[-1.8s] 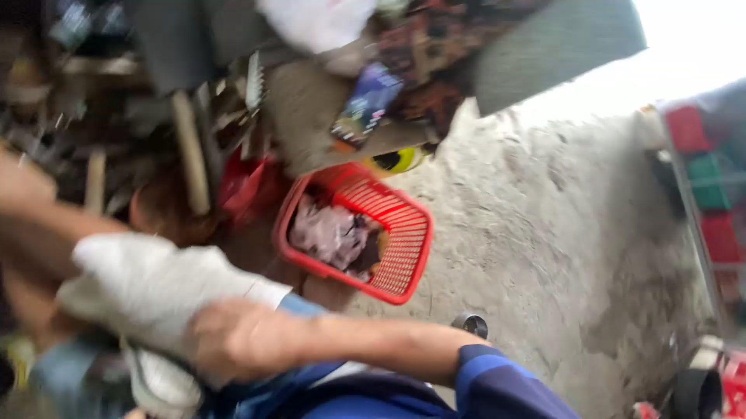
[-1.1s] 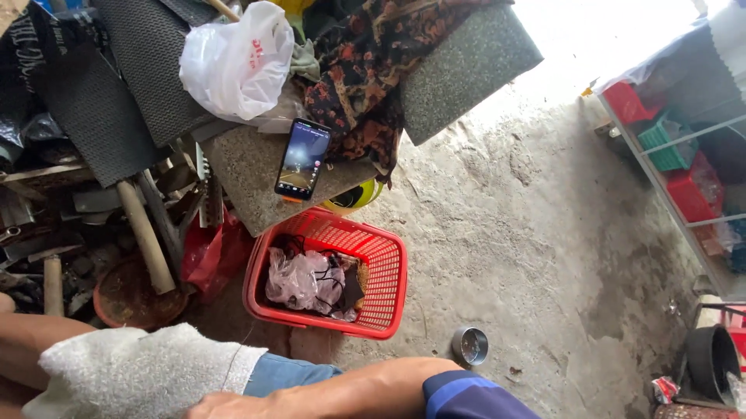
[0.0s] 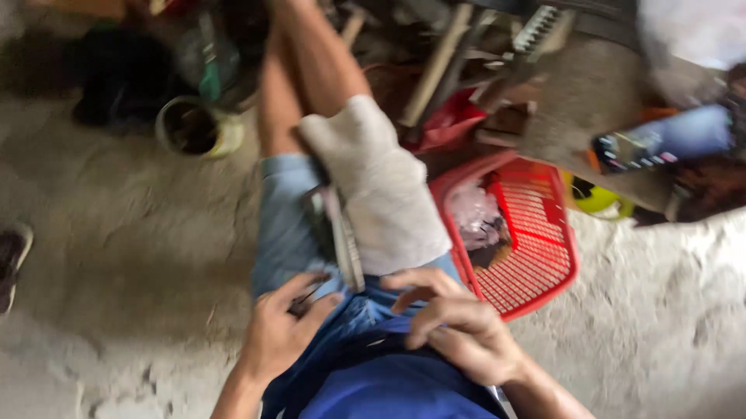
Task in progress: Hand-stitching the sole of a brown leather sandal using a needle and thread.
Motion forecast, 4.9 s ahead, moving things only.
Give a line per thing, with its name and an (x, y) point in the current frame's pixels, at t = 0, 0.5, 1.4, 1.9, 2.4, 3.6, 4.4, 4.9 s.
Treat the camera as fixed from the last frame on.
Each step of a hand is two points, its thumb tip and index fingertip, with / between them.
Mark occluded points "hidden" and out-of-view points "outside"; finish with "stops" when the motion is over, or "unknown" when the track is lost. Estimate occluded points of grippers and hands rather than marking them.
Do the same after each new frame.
brown leather sandal: (336, 236) (374, 226) (368, 210) stops
stitching awl: (303, 301) (308, 288) (383, 253) (378, 232) (371, 222) (377, 230) (382, 227) (398, 217)
left hand: (334, 297)/(329, 285) (333, 279)/(331, 281) (402, 242)/(403, 247) (395, 223)/(394, 226) (399, 216)/(393, 218) (382, 227)/(384, 226) (402, 219)/(397, 219) (385, 225)/(392, 224)
right hand: (427, 328)/(411, 343) (397, 272)/(405, 221) (410, 254)/(418, 194) stops

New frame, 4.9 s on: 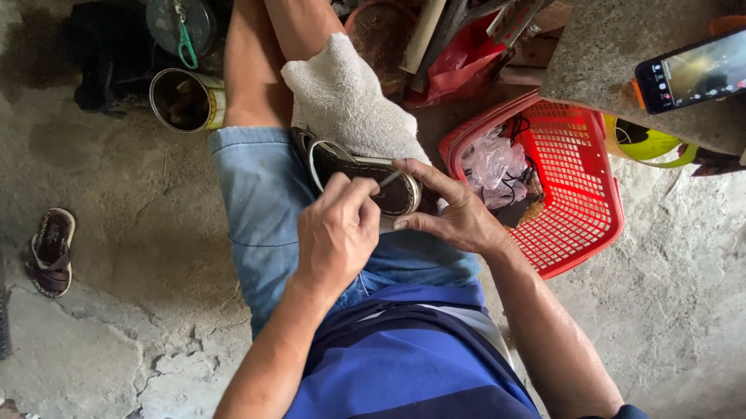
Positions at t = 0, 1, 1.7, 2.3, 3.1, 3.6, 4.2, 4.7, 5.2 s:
brown leather sandal: (359, 177) (358, 179) (358, 183) (355, 181) (350, 180) (355, 181) (374, 285) (358, 332) (289, 371)
stitching awl: (380, 186) (378, 205) (88, 350) hidden hidden hidden hidden (155, 392) outside
stitching thread: hidden (392, 199) (341, 217) hidden hidden (404, 224) hidden hidden hidden
left hand: (366, 196)/(374, 195) (377, 197)/(373, 195) (138, 330)/(145, 338) (375, 222)/(378, 206) (379, 229)/(392, 205) (380, 228)/(395, 207) (193, 350)/(202, 330) (168, 384)/(170, 362) outside
right hand: (400, 224)/(405, 157) (394, 226)/(398, 157) (404, 230)/(405, 169) (396, 228)/(401, 162) (493, 184)/(494, 191) (406, 217)/(420, 213) (462, 303)/(472, 320) (464, 367)/(466, 378) (406, 334)/(384, 322)

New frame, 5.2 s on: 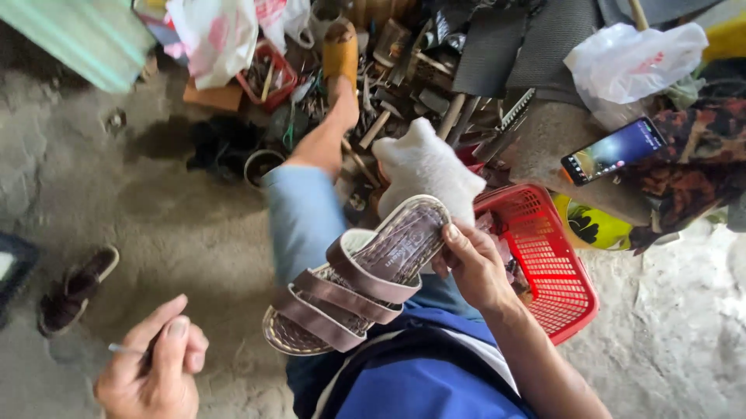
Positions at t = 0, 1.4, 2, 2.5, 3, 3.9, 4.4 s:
brown leather sandal: (359, 277) (379, 210) (416, 199) (387, 197) (383, 197) (373, 204) (373, 203)
stitching awl: (142, 353) (379, 190) (433, 175) (388, 175) (388, 177) (369, 175) hidden
left hand: (178, 321)/(180, 302) (376, 213)/(380, 189) (421, 196)/(431, 172) (373, 197)/(389, 172) (377, 201)/(386, 174) (349, 193)/(367, 173) (358, 184)/(373, 167)
right hand: (449, 228)/(431, 240) (422, 182)/(413, 200) (453, 185)/(445, 200) (401, 194)/(420, 196) (405, 184)/(417, 197) (377, 202)/(395, 199) (377, 203)/(390, 196)

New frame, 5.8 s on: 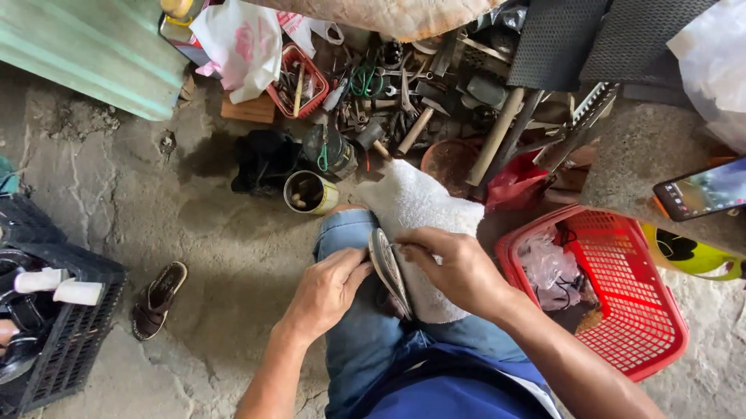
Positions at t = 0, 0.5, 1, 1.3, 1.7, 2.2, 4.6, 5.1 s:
brown leather sandal: (388, 275) (385, 272) (395, 272) (395, 272) (395, 276) (408, 268) hidden hidden
stitching thread: hidden (349, 268) (363, 262) (348, 262) (357, 263) hidden hidden hidden
left hand: (370, 258)/(366, 272) (350, 286)/(319, 298) (345, 286)/(337, 309) (329, 275)/(349, 303) (346, 276)/(358, 303) (387, 255)/(387, 236) unknown
right hand: (406, 251)/(397, 243) (397, 255)/(393, 237) (446, 290)/(431, 283) (450, 275)/(446, 289) (369, 258)/(366, 249) (391, 247)/(388, 240) unknown

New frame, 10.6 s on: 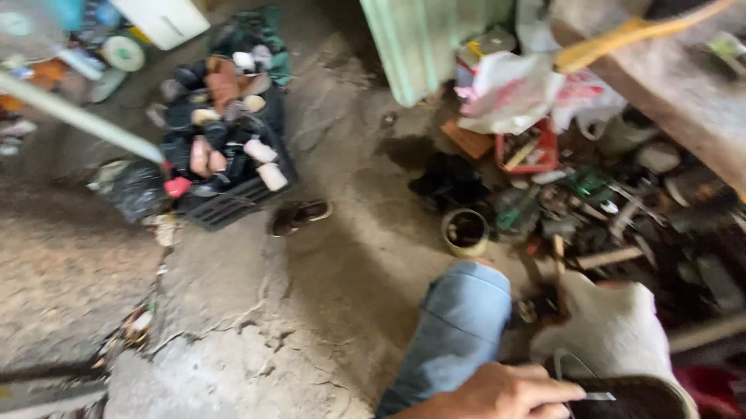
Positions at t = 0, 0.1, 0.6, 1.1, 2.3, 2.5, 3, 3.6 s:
brown leather sandal: (618, 398) (626, 416) (612, 407) (618, 405) (562, 389) (567, 386) (558, 390) (564, 376)
stitching awl: (592, 396) (588, 395) (624, 414) (642, 416) hidden hidden hidden hidden
left hand: (561, 409)/(585, 392) (557, 410)/(581, 397) outside/(616, 411) outside/(636, 412) (545, 375)/(579, 369) (530, 372)/(569, 368) (538, 363)/(566, 359) (530, 346)/(518, 348)
right hand: (472, 137)/(516, 151) (535, 268)/(569, 285) outside outside (552, 394)/(581, 407) (556, 387)/(584, 403) (547, 387)/(577, 399) (585, 387)/(582, 379)

